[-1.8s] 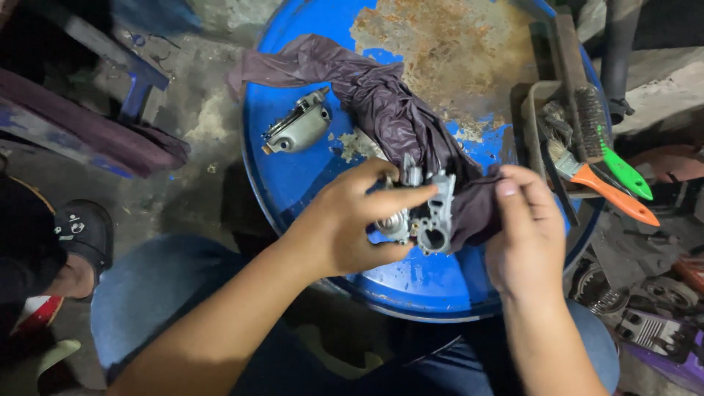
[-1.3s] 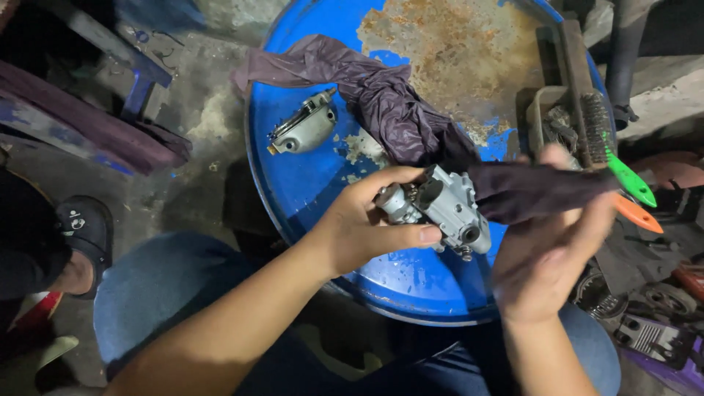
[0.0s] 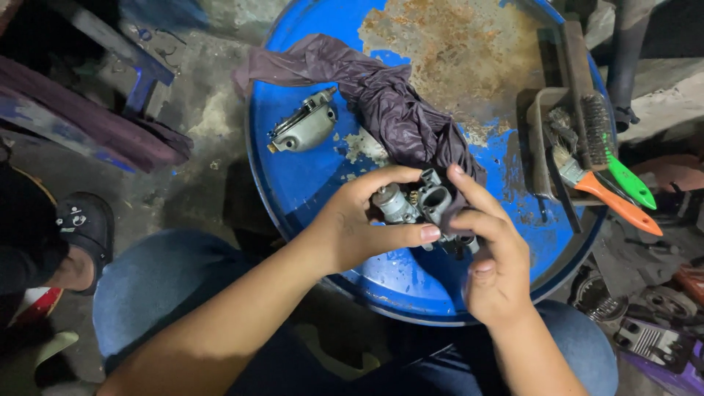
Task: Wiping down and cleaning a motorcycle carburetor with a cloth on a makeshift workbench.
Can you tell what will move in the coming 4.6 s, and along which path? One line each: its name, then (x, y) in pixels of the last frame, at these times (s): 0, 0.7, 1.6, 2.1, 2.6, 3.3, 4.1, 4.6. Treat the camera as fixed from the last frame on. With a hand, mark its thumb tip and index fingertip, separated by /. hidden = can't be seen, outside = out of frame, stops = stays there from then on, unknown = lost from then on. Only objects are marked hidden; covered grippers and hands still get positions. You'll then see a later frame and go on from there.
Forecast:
silver metal carburetor body: (424, 209) (422, 210) (428, 212) (415, 210) (403, 210) (414, 240) (413, 246) (412, 251)
left hand: (430, 232)/(423, 179) (428, 232)/(420, 183) (452, 232)/(414, 180) (448, 228)/(413, 168) (431, 242)/(402, 156) (430, 285)/(438, 175) (426, 282)/(436, 182) (427, 284)/(439, 191)
right hand: (487, 269)/(449, 224) (484, 273)/(449, 220) (475, 254)/(475, 251) (471, 272)/(451, 256) (445, 280)/(425, 256) (499, 222)/(497, 219) (450, 230)/(442, 225) (450, 239)/(449, 236)

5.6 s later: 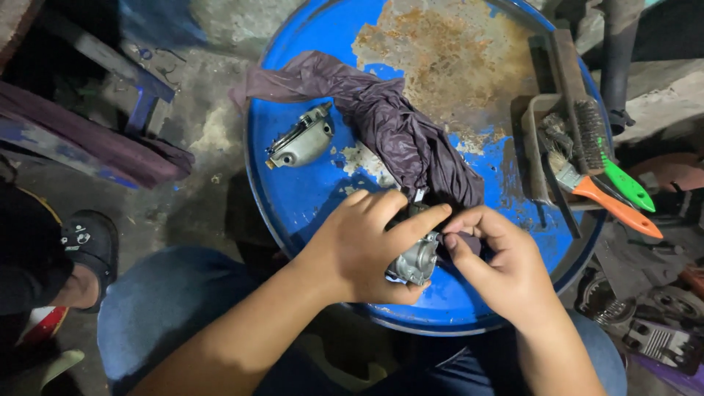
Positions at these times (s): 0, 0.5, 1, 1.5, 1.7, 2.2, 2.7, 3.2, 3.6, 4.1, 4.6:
silver metal carburetor body: (415, 253) (412, 250) (414, 249) (414, 245) (412, 245) (416, 238) stops
left hand: (418, 278)/(445, 209) (417, 274)/(442, 204) (420, 275)/(442, 204) (416, 272)/(436, 205) (416, 271)/(434, 203) (421, 262)/(436, 197) (412, 261)/(425, 191) (415, 264)/(434, 192) stops
right hand: (453, 238)/(449, 235) (445, 249)/(442, 231) (444, 241)/(443, 232) (442, 232)/(441, 230) (443, 240)/(438, 228) (465, 216)/(464, 209) (446, 232)/(448, 220) (444, 229)/(440, 226) (441, 230)/(436, 225) (439, 229)/(439, 222) (447, 232)/(444, 229)

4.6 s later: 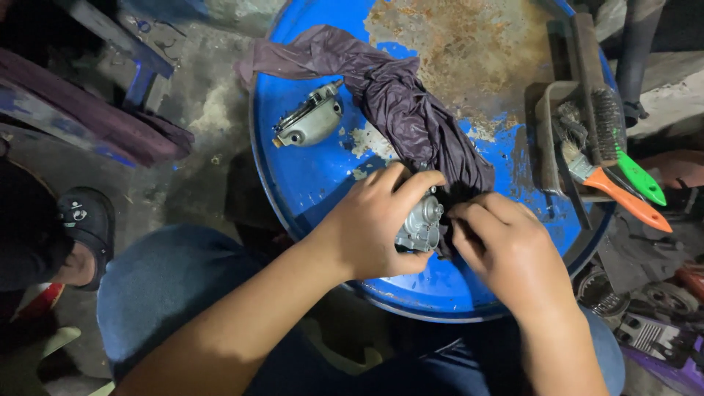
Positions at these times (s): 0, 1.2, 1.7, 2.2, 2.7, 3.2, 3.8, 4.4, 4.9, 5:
right hand: (455, 220)/(452, 216) (456, 221)/(454, 219) (450, 222)/(447, 215) (450, 225)/(449, 218) (453, 223)/(450, 217) (451, 222)/(447, 216) (439, 231)/(435, 226) (442, 234)/(439, 232) (450, 223)/(443, 221) (453, 217)/(449, 216)

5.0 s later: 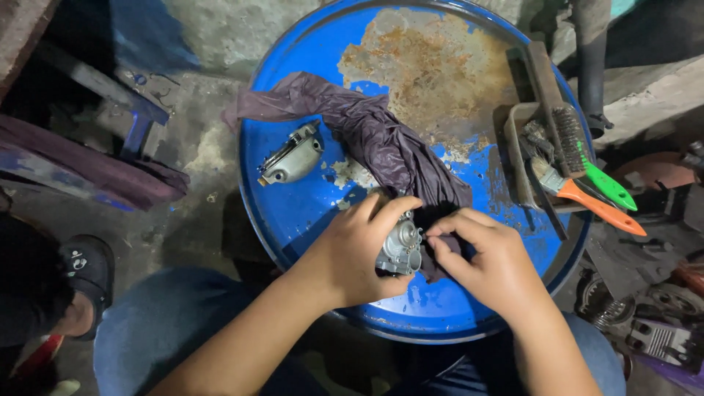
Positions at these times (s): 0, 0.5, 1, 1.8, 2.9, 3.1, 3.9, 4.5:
right hand: (434, 238)/(430, 238) (433, 235)/(427, 232) (422, 246)/(421, 243) (420, 251)/(418, 247) (411, 258)/(412, 258) (406, 262)/(403, 259) (422, 251)/(418, 246) (425, 237)/(424, 235)

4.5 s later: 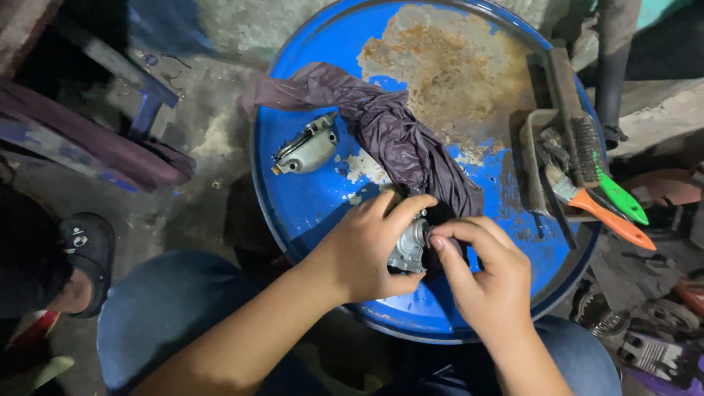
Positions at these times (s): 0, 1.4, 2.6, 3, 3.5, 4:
right hand: (438, 238)/(437, 235) (440, 238)/(435, 231) (434, 239)/(434, 228) (453, 221)/(450, 213) (454, 218)/(448, 212) (453, 227)/(444, 223)

